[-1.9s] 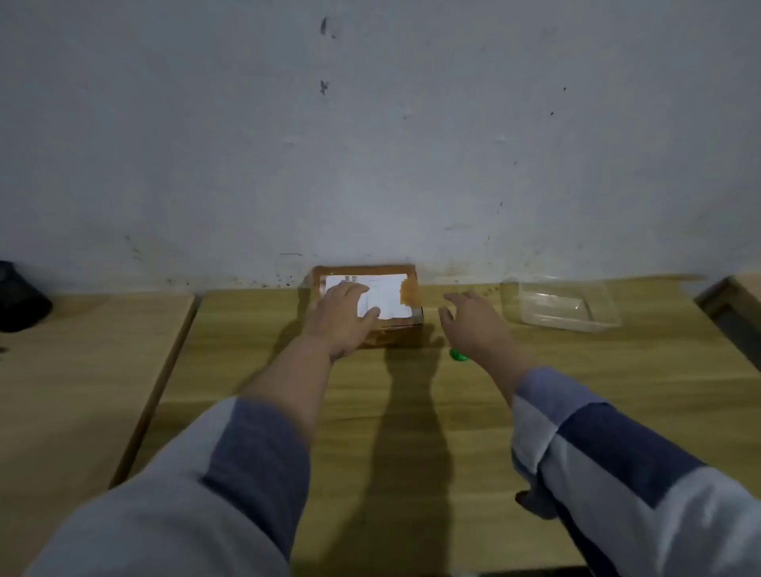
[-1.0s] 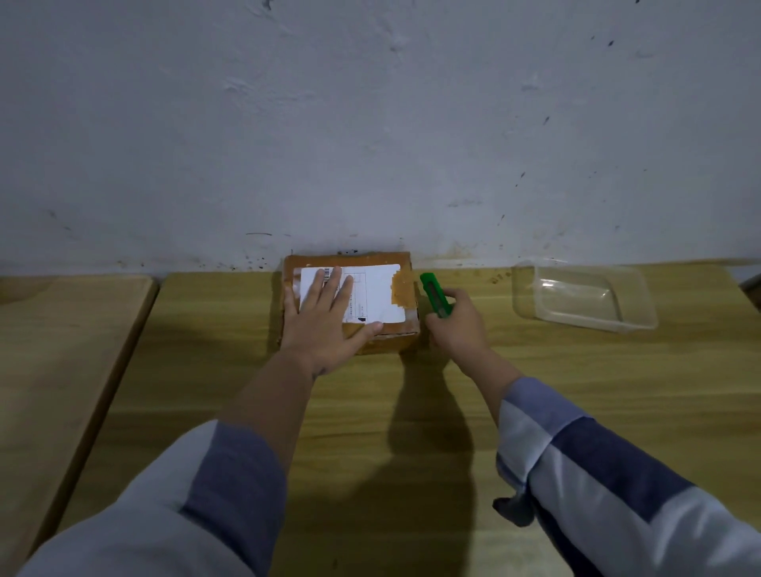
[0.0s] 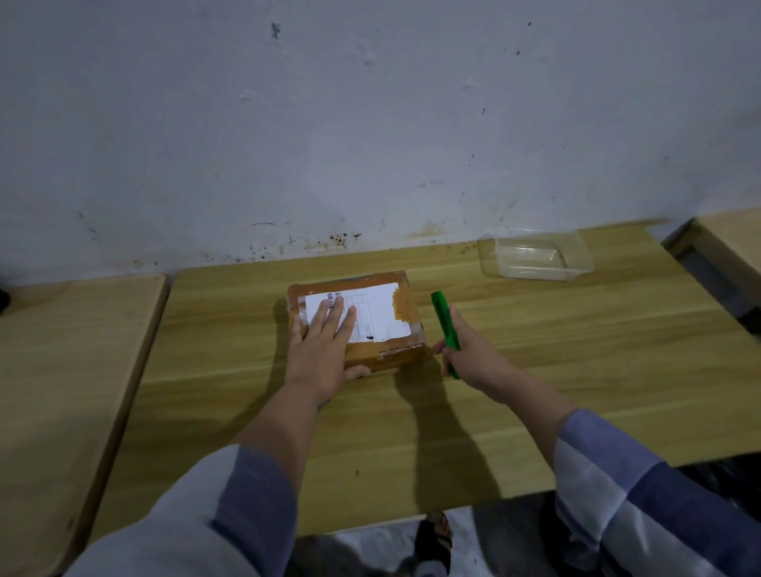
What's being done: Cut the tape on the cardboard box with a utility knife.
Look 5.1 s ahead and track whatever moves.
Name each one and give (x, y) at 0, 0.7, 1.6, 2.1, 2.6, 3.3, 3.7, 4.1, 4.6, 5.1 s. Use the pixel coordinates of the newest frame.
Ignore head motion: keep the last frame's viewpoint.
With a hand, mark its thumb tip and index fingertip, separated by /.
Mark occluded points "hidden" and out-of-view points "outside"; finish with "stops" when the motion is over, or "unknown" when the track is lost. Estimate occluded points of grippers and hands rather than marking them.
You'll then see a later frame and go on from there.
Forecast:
brown cardboard box: (356, 321) (355, 320) (354, 318) (354, 319) (353, 320) (379, 328) (387, 306) (388, 302) stops
green utility knife: (448, 330) (443, 319) (427, 307) (427, 326) (449, 348) (433, 282) (432, 260) (439, 282) (431, 272) (435, 284)
left hand: (374, 364)/(352, 301) (370, 364)/(352, 300) (379, 356)/(352, 299) (379, 355)/(351, 299) (381, 354)/(350, 298) (391, 333)/(382, 294) (409, 315)/(387, 278) (413, 305)/(382, 273) (417, 300)/(385, 267) (418, 299)/(384, 267)
right hand: (444, 352)/(451, 299) (438, 322)/(444, 294) (430, 304)/(416, 281) (432, 335)/(423, 297) (450, 349)/(442, 317) (421, 299)/(437, 255) (423, 267)/(429, 235) (438, 284)/(436, 261) (434, 281)/(436, 252) (435, 298)/(429, 258)

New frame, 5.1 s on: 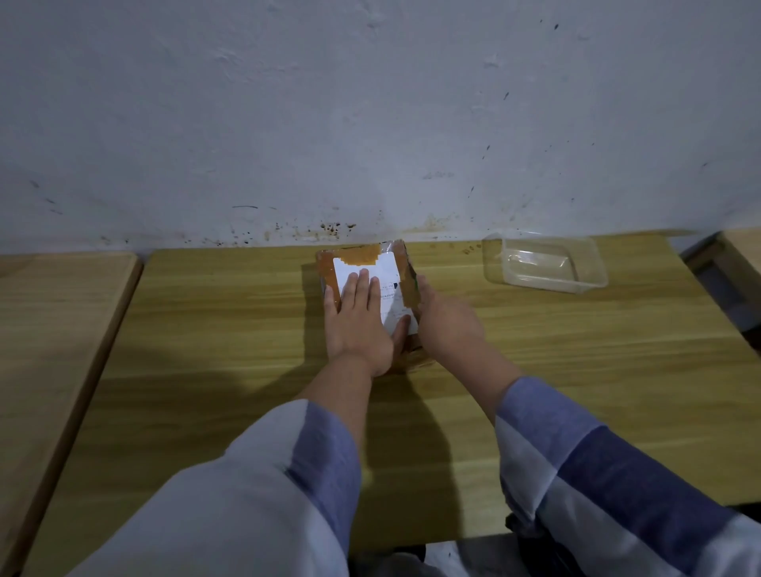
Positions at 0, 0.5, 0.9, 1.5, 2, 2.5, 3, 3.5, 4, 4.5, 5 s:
green utility knife: (426, 297) (430, 313) (432, 319) (466, 350) (462, 303) (478, 329) (463, 337) (456, 343) (453, 357) (447, 380) (469, 373)
left hand: (406, 311)/(372, 271) (403, 312)/(373, 272) (406, 312)/(374, 271) (405, 314)/(372, 275) (414, 340)/(391, 289) (431, 342)/(403, 285) (432, 340)/(400, 285) (432, 345)/(402, 286) (432, 348)/(400, 288) (433, 348)/(400, 287) (433, 332)/(399, 287)
right hand: (425, 311)/(422, 265) (447, 340)/(436, 286) (453, 360)/(441, 305) (454, 348)/(470, 305) (448, 306)/(469, 271) (474, 330)/(483, 298) (464, 339)/(471, 308) (455, 349)/(465, 314) (451, 364)/(464, 327) (445, 383)/(448, 345) (470, 375)/(472, 341)

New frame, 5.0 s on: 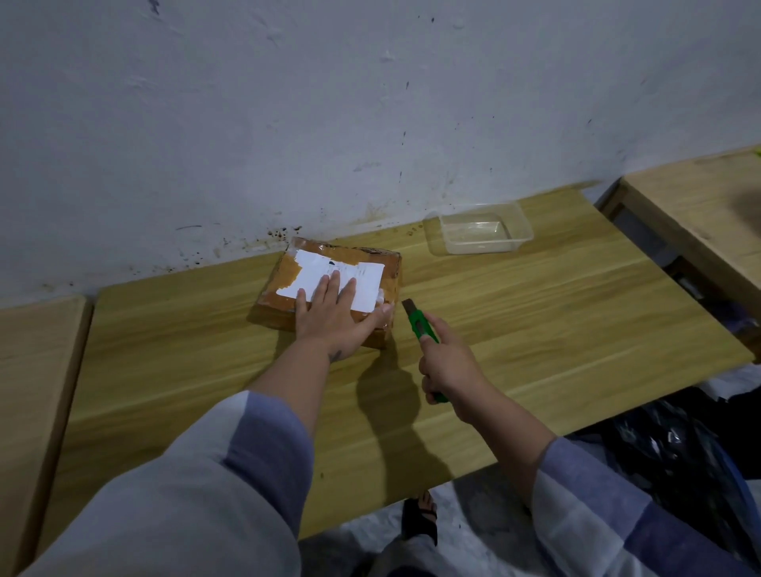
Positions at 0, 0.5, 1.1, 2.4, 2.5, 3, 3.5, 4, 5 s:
brown cardboard box: (331, 289) (329, 288) (329, 287) (330, 292) (328, 295) (323, 300) stops
green utility knife: (424, 334) (421, 313) (415, 308) (426, 336) (427, 326) (413, 327) (411, 322) (405, 314) (434, 330)
left hand: (387, 306)/(351, 275) (395, 301)/(356, 264) (390, 297)/(357, 265) (386, 294)/(385, 271) (395, 298)/(382, 272) (392, 311)/(370, 277) stops
right hand: (425, 335)/(422, 306) (419, 310)/(420, 284) (413, 305)/(414, 279) (423, 337)/(421, 305) (427, 327)/(424, 296) (414, 328)/(410, 298) (412, 323)/(411, 294) (404, 321)/(407, 288) (428, 315)/(416, 323)

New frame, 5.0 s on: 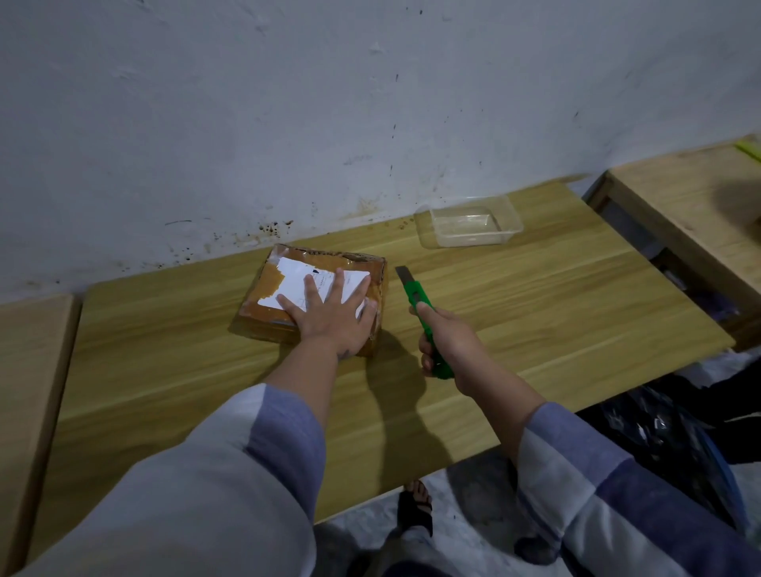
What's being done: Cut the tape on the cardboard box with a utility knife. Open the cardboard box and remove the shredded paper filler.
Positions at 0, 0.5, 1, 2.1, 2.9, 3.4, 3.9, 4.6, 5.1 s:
brown cardboard box: (314, 297) (306, 303) (310, 301) (316, 305) (290, 320) (286, 329) (291, 336) (298, 306) (305, 304)
green utility knife: (427, 321) (417, 312) (404, 256) (399, 267) stops
left hand: (375, 297)/(366, 271) (367, 303)/(360, 276) (366, 303)/(357, 275) (349, 324)/(339, 294) (311, 363)/(293, 323) (273, 363)/(219, 324) (261, 347)/(235, 315) (217, 242)/(188, 219) (246, 267)/(229, 241)
right hand: (420, 305)/(408, 313) (412, 317)/(410, 292) (408, 269)/(408, 251) (361, 280)/(363, 288) (328, 338)/(323, 306) (299, 350)/(311, 333) (304, 327)/(306, 326) (325, 215)/(328, 173) (334, 241)/(333, 214)

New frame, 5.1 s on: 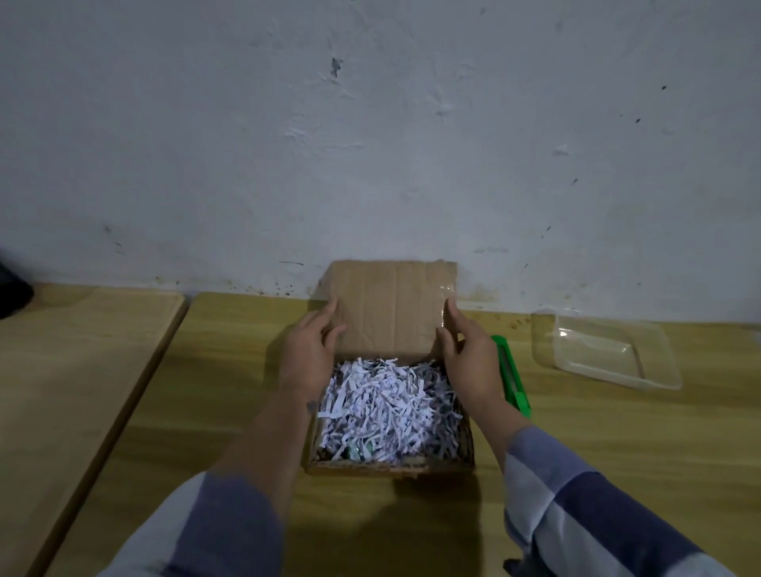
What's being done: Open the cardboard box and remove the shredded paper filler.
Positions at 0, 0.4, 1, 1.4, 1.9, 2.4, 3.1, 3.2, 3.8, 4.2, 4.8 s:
brown cardboard box: (390, 390) (391, 409) stops
bunch of white shredded paper: (389, 410) (389, 410) (388, 418) (391, 421) (386, 420) (386, 422) (389, 410) (395, 404) (601, 424) (619, 452) (635, 462)
left hand: (343, 327)/(335, 294) (344, 338)/(344, 340) (356, 476)/(384, 369) (373, 466)/(388, 375) (363, 455)/(384, 373) (358, 469)/(386, 374) (361, 424)/(390, 367) (357, 414)/(393, 357) (558, 418)/(617, 366) (613, 471)/(635, 406) (630, 490)/(625, 402)
right hand: (443, 327)/(451, 296) (445, 341)/(446, 331) (400, 469)/(399, 370) (398, 464)/(397, 377) (403, 436)/(396, 369) (394, 463)/(395, 374) (382, 431)/(382, 394) (388, 435)/(390, 387) (620, 462)/(614, 408) (639, 479)/(641, 412) (679, 514)/(656, 409)

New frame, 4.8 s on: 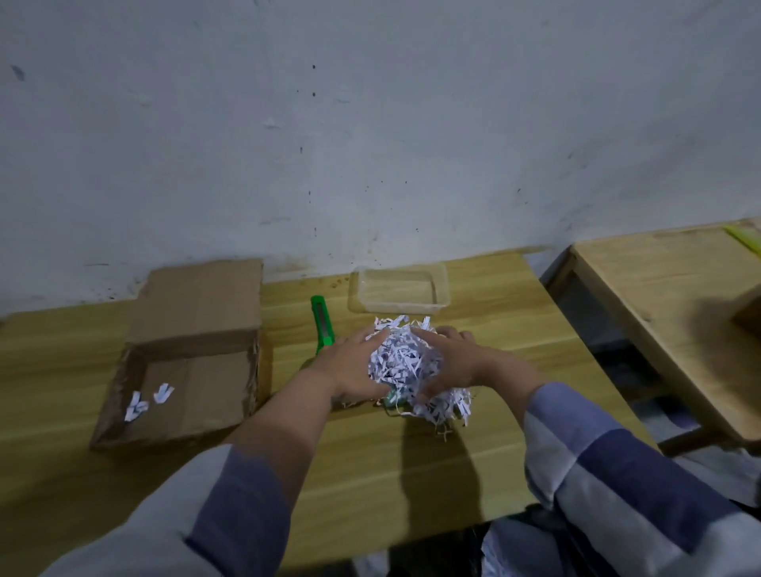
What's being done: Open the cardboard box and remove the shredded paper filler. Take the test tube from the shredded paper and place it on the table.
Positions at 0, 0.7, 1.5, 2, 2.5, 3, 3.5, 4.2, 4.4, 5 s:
brown cardboard box: (189, 366) (189, 366) (192, 361) (193, 363) (204, 363) (188, 345) (183, 344) (188, 344) (191, 342) (212, 358)
small tuft of white paper strips: (147, 401) (146, 399) (145, 398) (244, 332) (285, 382) stops
tiny paper scrap: hidden hidden hidden hidden hidden hidden hidden hidden (183, 366) (318, 360)
left hand: (390, 387)/(389, 322) (188, 381)/(180, 340) (138, 437)/(107, 355) (143, 428)/(110, 356) (128, 371)/(118, 330) (93, 367)/(86, 324) (92, 366)/(83, 325) (97, 372)/(86, 328) (100, 369)/(90, 325) (127, 372)/(129, 333)
right hand: (418, 393)/(412, 322) (211, 371)/(204, 342) (154, 393)/(150, 392) (256, 337)/(264, 335) (294, 360)/(296, 355) (241, 356)/(250, 322) (190, 362)/(183, 350) (209, 392)/(207, 387) (192, 363)/(191, 360) (328, 362)/(325, 353)

